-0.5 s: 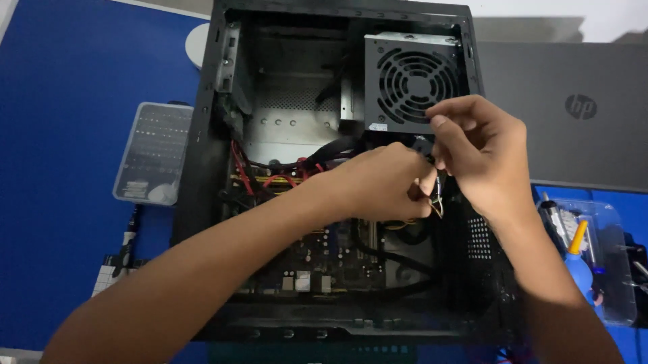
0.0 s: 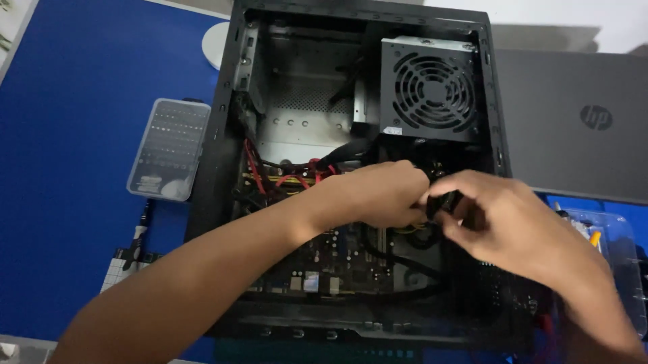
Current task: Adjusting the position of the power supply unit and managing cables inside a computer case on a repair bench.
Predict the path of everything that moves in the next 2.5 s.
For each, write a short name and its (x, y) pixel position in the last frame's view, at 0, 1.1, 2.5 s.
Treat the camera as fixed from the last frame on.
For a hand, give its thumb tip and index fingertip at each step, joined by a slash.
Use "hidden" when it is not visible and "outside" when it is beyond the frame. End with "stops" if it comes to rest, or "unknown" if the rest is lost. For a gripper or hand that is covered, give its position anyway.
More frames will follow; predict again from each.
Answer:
black sleeved power cable with yellow wires: (425, 210) (417, 214) (420, 223)
left hand: (421, 215)/(398, 221) (399, 210)/(398, 228) (388, 246)/(396, 255)
right hand: (442, 221)/(428, 196) (424, 223)/(426, 212) (448, 188)/(452, 192)

